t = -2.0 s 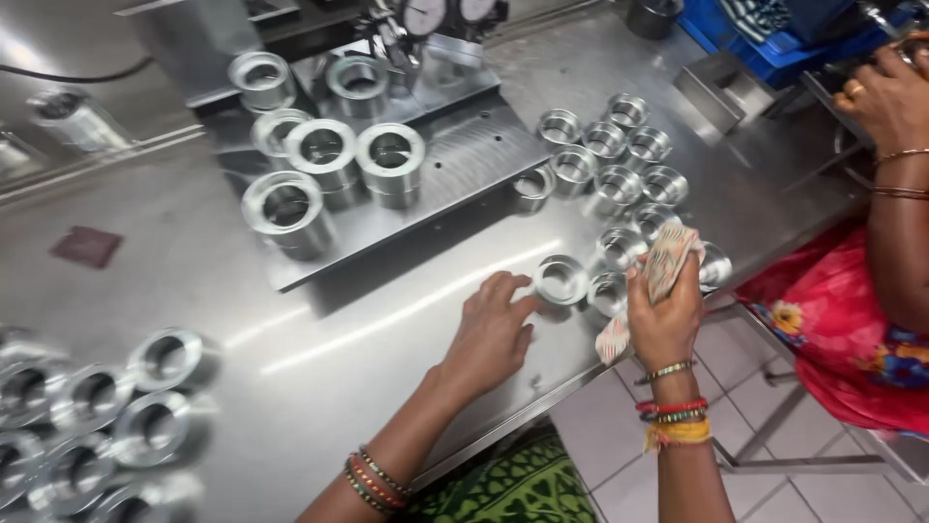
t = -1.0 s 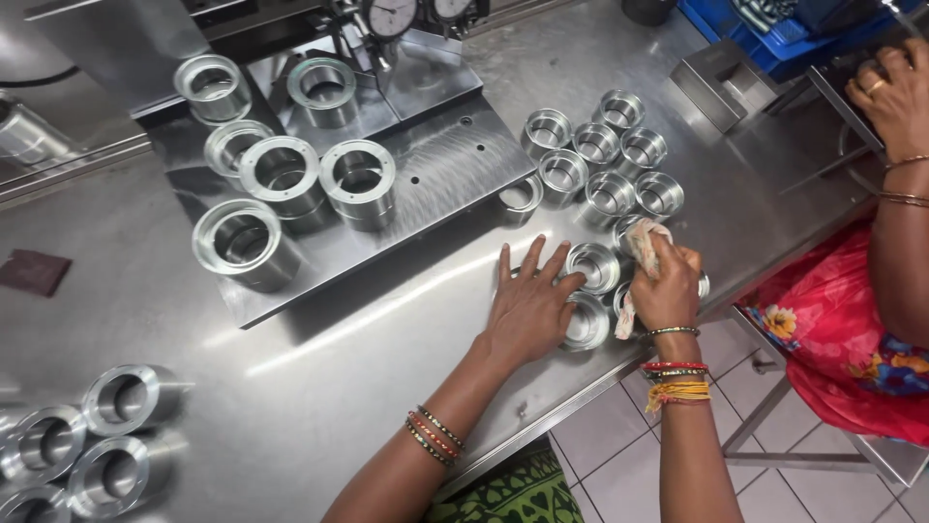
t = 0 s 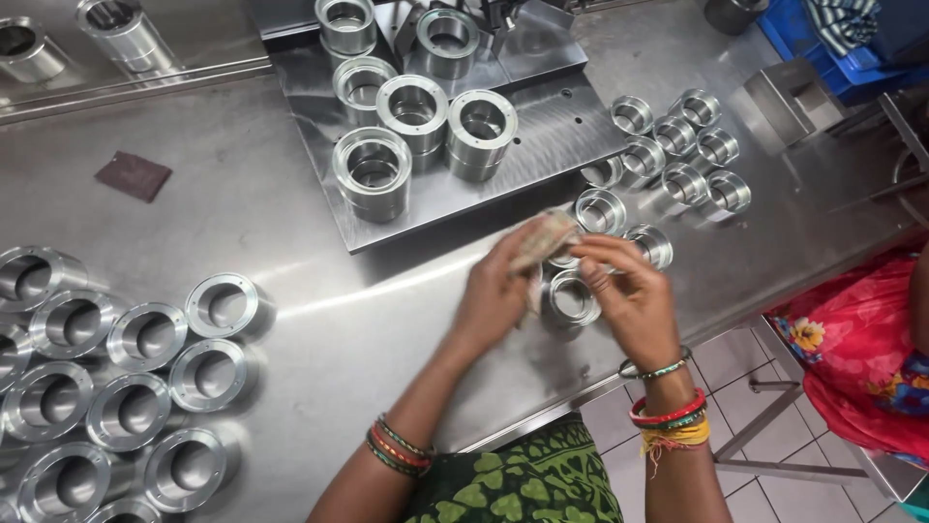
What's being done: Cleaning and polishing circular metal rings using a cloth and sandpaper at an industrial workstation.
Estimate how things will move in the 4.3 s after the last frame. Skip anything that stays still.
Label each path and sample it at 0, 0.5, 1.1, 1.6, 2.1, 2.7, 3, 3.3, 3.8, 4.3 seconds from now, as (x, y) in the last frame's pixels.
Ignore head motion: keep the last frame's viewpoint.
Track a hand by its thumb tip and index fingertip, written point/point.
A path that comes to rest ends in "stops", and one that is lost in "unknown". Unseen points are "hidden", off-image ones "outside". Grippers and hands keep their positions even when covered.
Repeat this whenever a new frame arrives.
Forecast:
striped cloth: (541, 244) (502, 276) (435, 313) (434, 306) (460, 303) (459, 260) (462, 265) (387, 291) (382, 315) (424, 300)
small steel ring: (560, 254) (519, 268) (519, 268) (519, 268) (519, 268) (519, 268) (558, 276) (610, 113) (546, 22) (542, 47)
small steel ring: (575, 298) (581, 298) (549, 15) (532, 16) (536, 309) (358, 366) stops
left hand: (518, 276)/(537, 220) (525, 251)/(506, 279) (499, 290)/(506, 267) (500, 292)/(517, 279) (464, 268)/(476, 246) (448, 218)/(455, 236) (484, 287)/(463, 245) (415, 295)/(385, 279) (384, 349)/(367, 305) (430, 331)/(424, 300)
right hand: (574, 272)/(570, 244) (591, 326)/(594, 309) (565, 58)/(561, 37) (526, 42)/(531, 25) (582, 339)/(575, 321) (533, 340)/(540, 300) (571, 297)/(574, 286) (618, 142)/(623, 131) (549, 50)/(547, 32) (545, 75)/(555, 57)

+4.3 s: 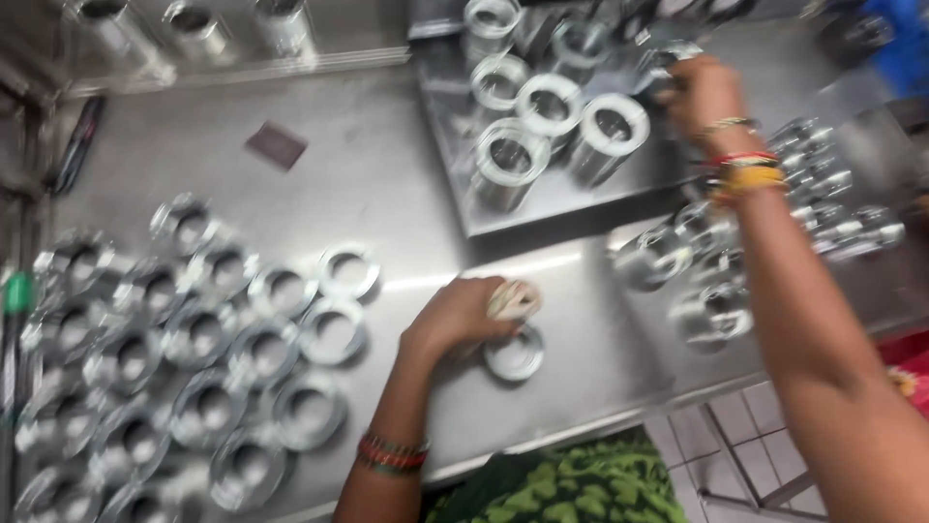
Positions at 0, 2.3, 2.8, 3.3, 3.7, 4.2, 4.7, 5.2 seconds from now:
striped cloth: (511, 302) (505, 289) (530, 302) (521, 293) (518, 285) (535, 290) (526, 276) (570, 351)
small steel ring: (665, 65) (522, 322) stops
small steel ring: (656, 254) hidden (639, 260) (738, 131) (659, 31) (677, 47) (617, 326) (581, 360)
left hand: (515, 334)/(510, 303) (507, 322)/(506, 288) (528, 327)/(531, 300) (532, 321)/(529, 293) (530, 311)/(524, 289) (514, 313)/(535, 278) (521, 300)/(537, 262) (567, 365)/(602, 342)

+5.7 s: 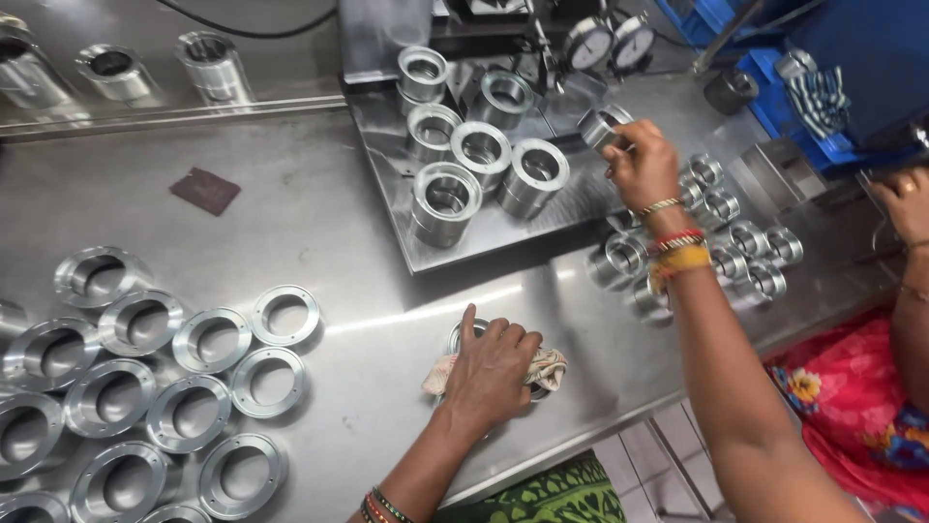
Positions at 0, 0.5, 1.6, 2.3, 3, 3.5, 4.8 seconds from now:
striped cloth: (523, 370) (483, 329) (483, 316) (499, 349) (518, 362) (518, 367) (522, 357)
small steel ring: (469, 340) (417, 321) (418, 315) (458, 317) stops
small steel ring: (533, 381) (495, 338) (496, 327) hidden hidden (507, 364) (507, 364)
small steel ring: (624, 256) (624, 256) (624, 256) (624, 256) (624, 256) (624, 256) (567, 105)
small steel ring: (652, 295) hidden (676, 295) (609, 153) (567, 96) (581, 307) (485, 293)
small steel ring: (602, 128) (590, 107) (478, 425) stops
left hand: (517, 382)/(532, 343) (476, 341)/(483, 299) (475, 336)/(474, 285) (495, 360)/(514, 327) (504, 376)/(525, 338) (504, 377)/(527, 354) (507, 361)/(516, 333)
right hand: (612, 151)/(612, 138) (580, 123)/(582, 117) (629, 305)/(637, 290) (622, 184)/(626, 172) (567, 121)/(570, 105) (600, 332)/(599, 322) (583, 135)/(582, 126)

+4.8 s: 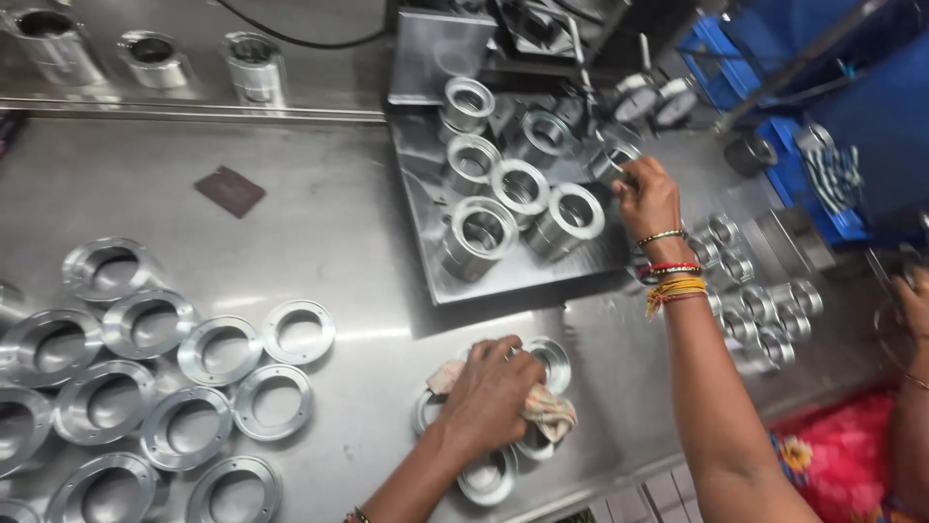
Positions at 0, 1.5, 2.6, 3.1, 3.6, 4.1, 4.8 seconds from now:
striped cloth: (537, 407) (523, 382) (528, 378) (529, 376) (531, 382) (526, 380) (558, 410)
small steel ring: (613, 154) (578, 436) stops
small steel ring: hidden (652, 288) (604, 148) (610, 136) (649, 338) (576, 368) (576, 368)
small steel ring: hidden hidden hidden hidden (700, 305) (700, 305) (716, 291)
left hand: (521, 408)/(534, 380) (503, 394)/(517, 355) (507, 388)/(516, 356) (509, 390)/(517, 355) (512, 396)/(521, 353) (507, 397)/(525, 342) (557, 434)/(556, 375)
right hand: (622, 185)/(623, 176) (638, 312)/(648, 288) (608, 171)/(613, 157) (604, 151)/(609, 134) (652, 349)/(655, 349) (639, 326)/(636, 317) (709, 307)/(709, 311)

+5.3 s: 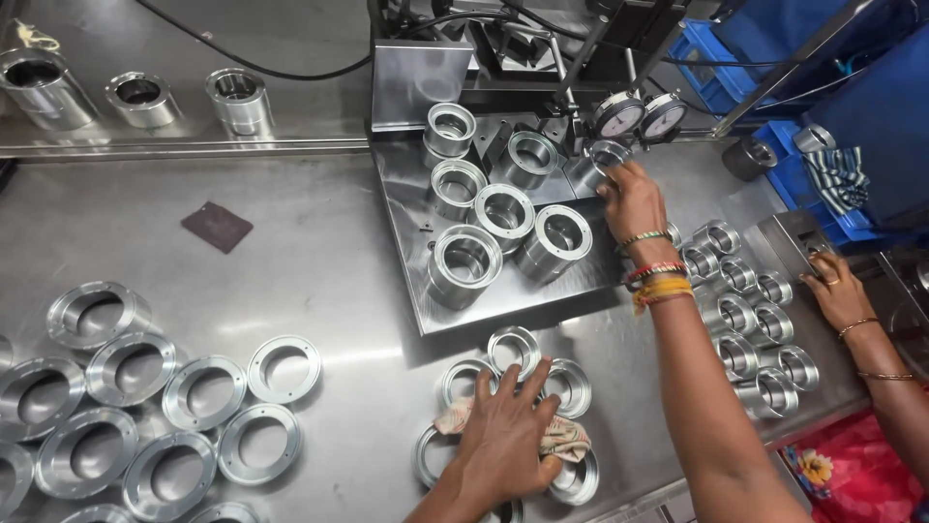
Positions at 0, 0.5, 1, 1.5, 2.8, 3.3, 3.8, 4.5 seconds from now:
striped cloth: (552, 436) (558, 424) (549, 427) (551, 420) (554, 426) (562, 418) (562, 422) (545, 410)
small steel ring: (602, 161) (602, 151) (642, 386) (616, 424) stops
small steel ring: (667, 265) (667, 265) (667, 265) (667, 265) (603, 145) (673, 275) (608, 343) (565, 337)
left hand: (552, 464)/(548, 399) (553, 459)/(551, 396) (551, 454)/(539, 409) (549, 448)/(542, 402) (550, 452)/(544, 400) (554, 446)/(554, 395) (562, 450)/(562, 397) (546, 437)/(548, 391)
right hand: (603, 188)/(604, 174) (595, 175)/(598, 165) (639, 394)/(651, 385) (652, 292)/(662, 261) (590, 156)/(596, 150) (668, 286)/(670, 285) (609, 364)/(605, 349) (663, 376)/(662, 361)

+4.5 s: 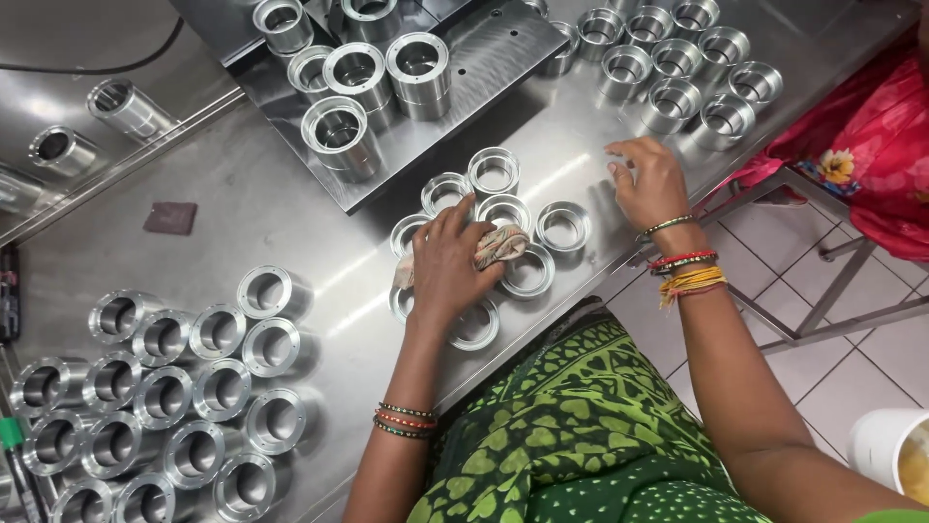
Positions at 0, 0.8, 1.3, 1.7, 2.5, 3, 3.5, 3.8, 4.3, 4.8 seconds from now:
small steel ring: (674, 102) (698, 110) (677, 116) (670, 119) (633, 74) outside outside (501, 0) (532, 191) (534, 191)
small steel ring: hidden hidden hidden hidden hidden hidden hidden hidden (613, 66) (629, 127)
right hand: (610, 169)/(604, 154) (657, 147)/(674, 110) (640, 144)/(649, 130) (637, 146)/(646, 130) (635, 104)/(635, 98) (474, 1)/outside outside (513, 20)/(522, 13) (552, 194)/(544, 186) (613, 146)/(629, 128)

